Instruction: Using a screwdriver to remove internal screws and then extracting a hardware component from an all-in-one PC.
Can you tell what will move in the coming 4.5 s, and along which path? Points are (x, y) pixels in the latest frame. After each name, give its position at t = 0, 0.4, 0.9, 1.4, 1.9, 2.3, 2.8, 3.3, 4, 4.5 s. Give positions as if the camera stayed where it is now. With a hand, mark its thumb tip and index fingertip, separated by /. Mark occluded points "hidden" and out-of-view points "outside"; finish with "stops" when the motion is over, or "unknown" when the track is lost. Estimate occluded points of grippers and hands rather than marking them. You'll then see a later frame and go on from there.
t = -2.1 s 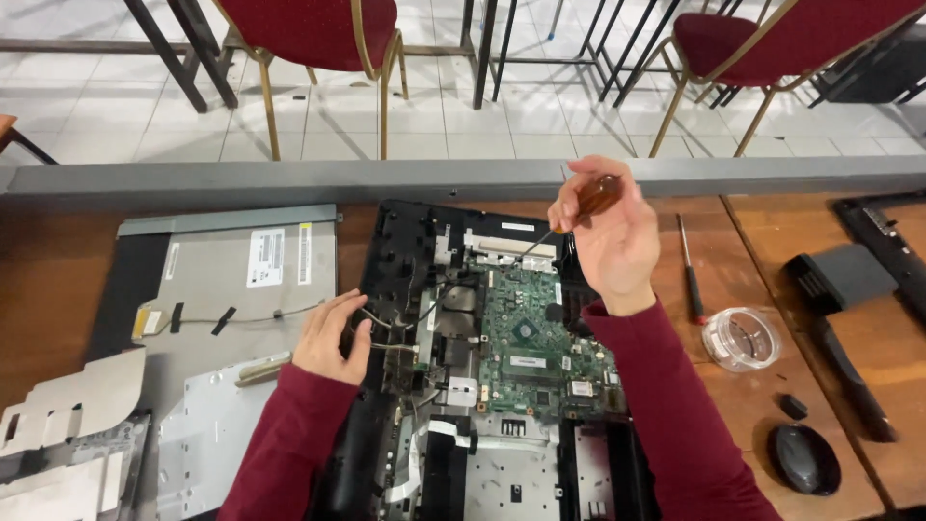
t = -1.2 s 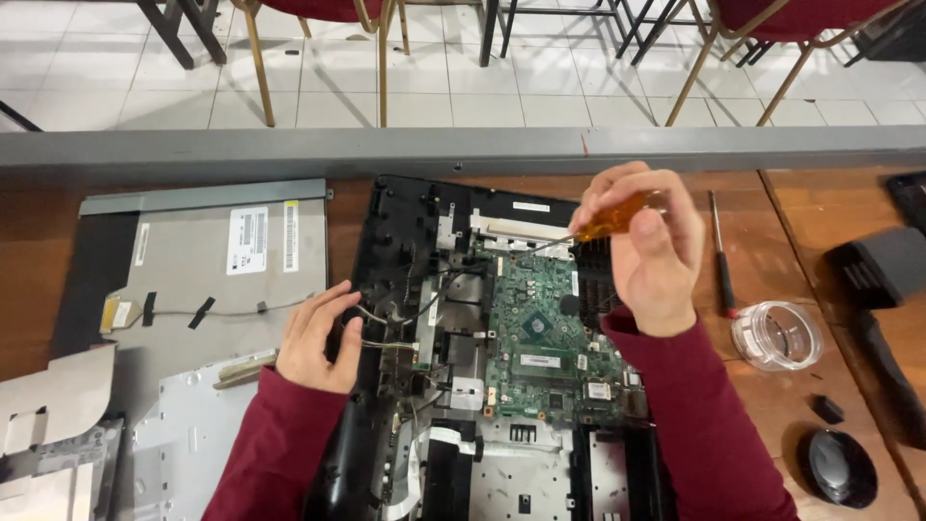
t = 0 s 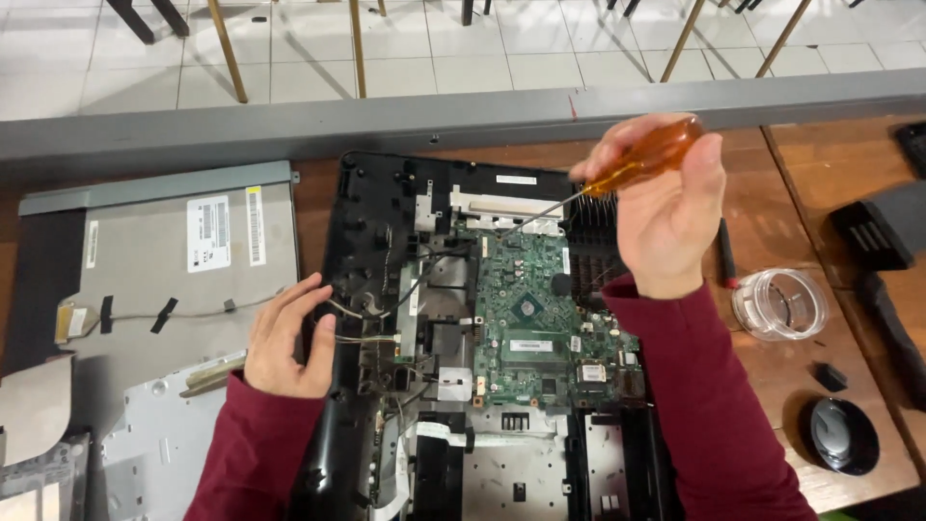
orange-handled screwdriver: (593, 188) (622, 186) (618, 204) (667, 311) (669, 338) (676, 336) (680, 330) (728, 349) (713, 359) (755, 360)
right hand: (705, 154)/(631, 145) (721, 162)/(643, 141) (670, 165)/(671, 185) (711, 362)/(719, 330) (727, 376)/(727, 359) (740, 369)/(738, 360) (746, 365)/(740, 358) (821, 382)/(805, 383) (803, 387)/(816, 387) (865, 409)/(837, 406)

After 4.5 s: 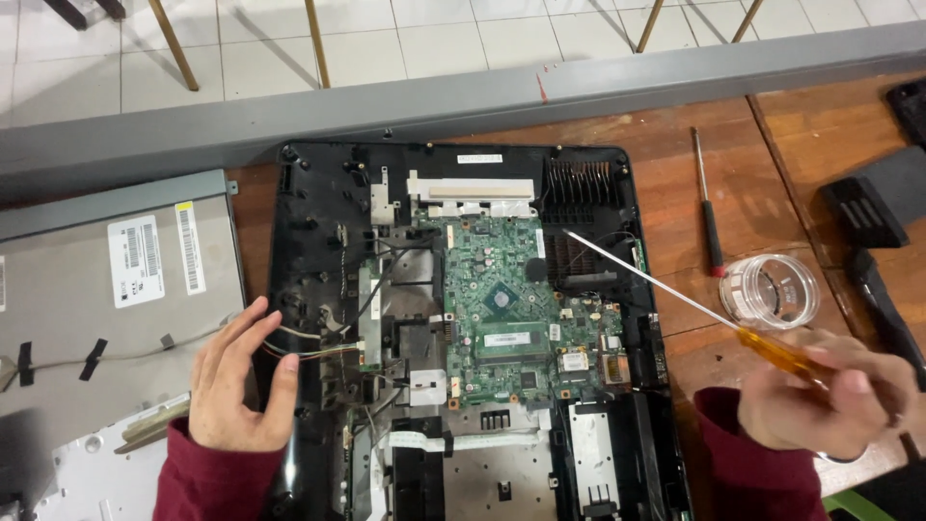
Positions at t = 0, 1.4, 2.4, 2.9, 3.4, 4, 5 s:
orange-handled screwdriver: (744, 333) (756, 355) (615, 339) (590, 340) (624, 312) (635, 324) (646, 308)
right hand: (861, 379)/(832, 376) (864, 391)/(838, 382) (676, 391)/(676, 350) (641, 406)/(644, 363) (677, 366)/(682, 337) (698, 363)/(697, 341) (707, 344)/(704, 331)

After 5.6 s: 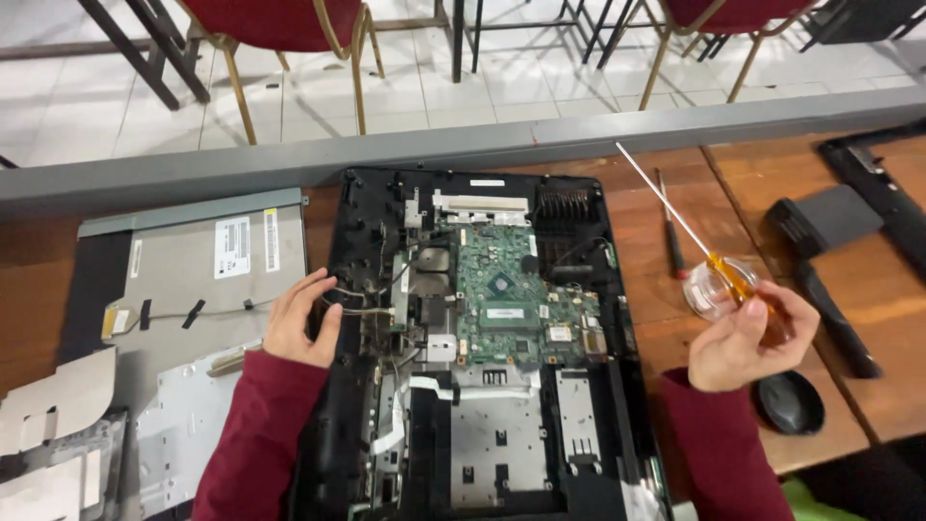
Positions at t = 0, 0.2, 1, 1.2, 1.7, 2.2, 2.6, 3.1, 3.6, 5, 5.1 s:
orange-handled screwdriver: (715, 260) (767, 292) (836, 475) (779, 436) (690, 424) (658, 424) (665, 423) (657, 416) stops
silver optical drive: (194, 420) (194, 420) (194, 420) (194, 420) (194, 420) (194, 420) (194, 420) (194, 420) (194, 420) (194, 420) (210, 387)
left hand: (337, 312)/(334, 284) (327, 310)/(318, 277) (313, 317)/(317, 301) (337, 329)/(317, 297) (329, 322)/(320, 284) (331, 328)/(318, 290) (336, 327)/(323, 290) (333, 325)/(319, 292) (335, 323)/(320, 293) (239, 442)/(171, 421) (284, 417)/(188, 385)
right hand: (760, 302)/(770, 297) (847, 329)/(831, 326) outside/(904, 509) (807, 487)/(821, 479) (691, 468)/(710, 448) (662, 481)/(676, 431) (668, 470)/(678, 433) (679, 461)/(690, 440) (686, 445)/(691, 428) (690, 413)/(698, 411) (690, 415)/(696, 409)

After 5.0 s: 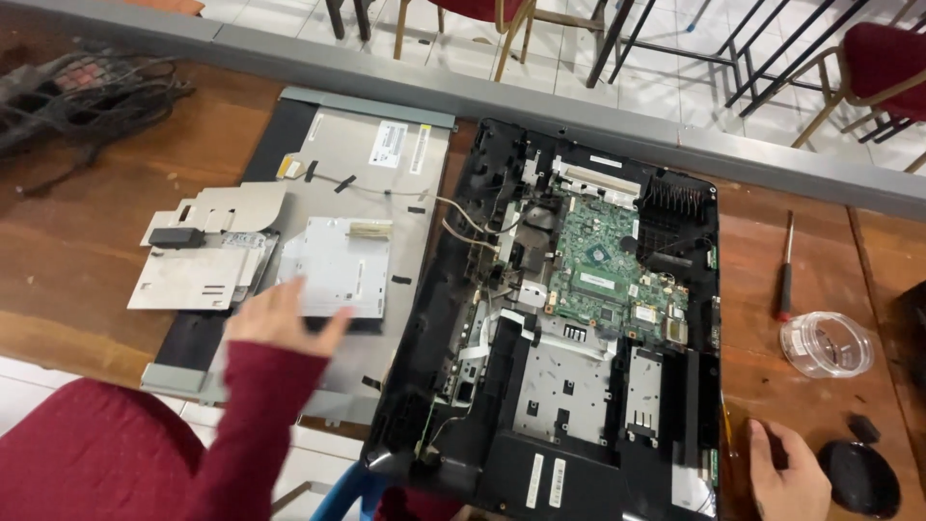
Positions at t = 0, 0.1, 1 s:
left hand: (352, 315)/(300, 284) (391, 307)/(319, 258) (379, 312)/(316, 239)
right hand: (756, 427)/(763, 429) (755, 428)/(762, 426) (796, 447)/(784, 440)

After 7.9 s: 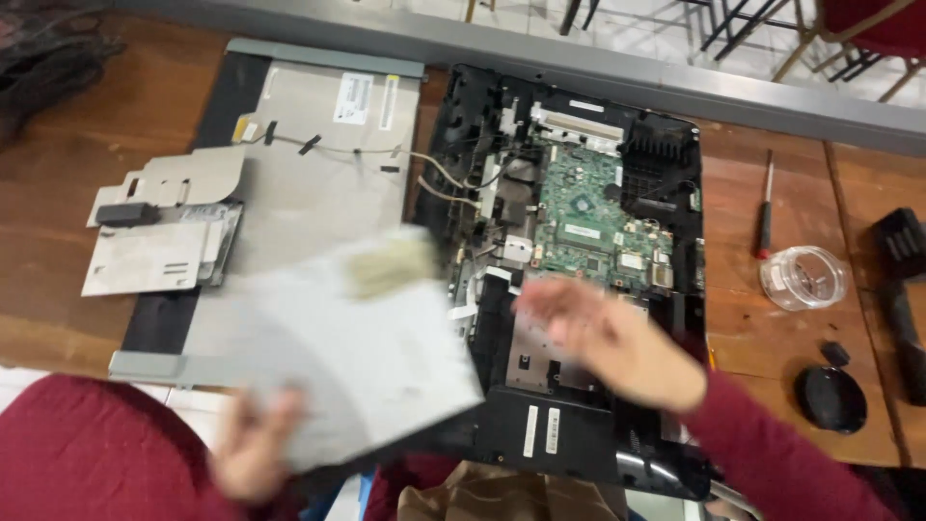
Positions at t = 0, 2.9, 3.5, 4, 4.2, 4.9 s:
silver optical drive: (359, 353) (877, 423) (799, 338) (607, 337) (616, 422) outside
metal shield plate with black block: (162, 220) (96, 148) (179, 207) (230, 232) stops
left hand: (286, 408)/(262, 389) (40, 205)/(34, 187) (206, 277)/(188, 253) (551, 334)/(557, 310) (561, 424)/(563, 381) (442, 429)/(459, 415)
right hand: (549, 333)/(520, 293) outside (813, 425)/(855, 368) (652, 368)/(634, 319) (662, 483)/(671, 405) outside

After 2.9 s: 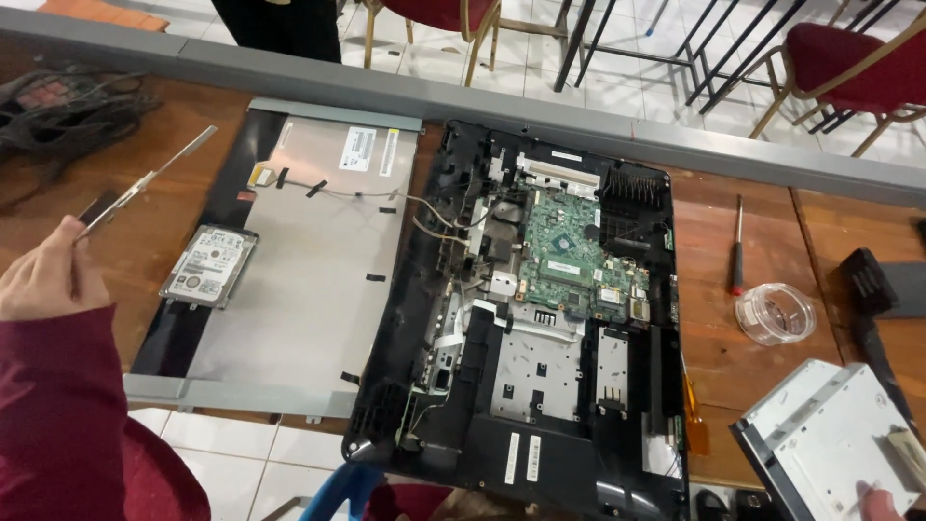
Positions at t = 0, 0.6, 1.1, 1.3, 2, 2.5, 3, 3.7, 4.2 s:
silver optical drive: (839, 449) (765, 368) (581, 363) (592, 446) outside outside outside (529, 477) (535, 477)
metal shield plate with black block: (133, 190) (199, 241) (244, 260) stops
left hand: (77, 238)/(75, 223) (216, 305)/(202, 283) (528, 358)/(536, 338) (539, 446)/(544, 406) (430, 457)/(448, 445) (442, 450)/(451, 450) (445, 450)/(465, 463) (443, 460)/(455, 478) (441, 464)/(440, 498)
right hand: outside/(910, 406) (784, 453)/(817, 396) (623, 393)/(608, 347) (635, 506)/(647, 432) outside outside outside outside outside/(565, 511)

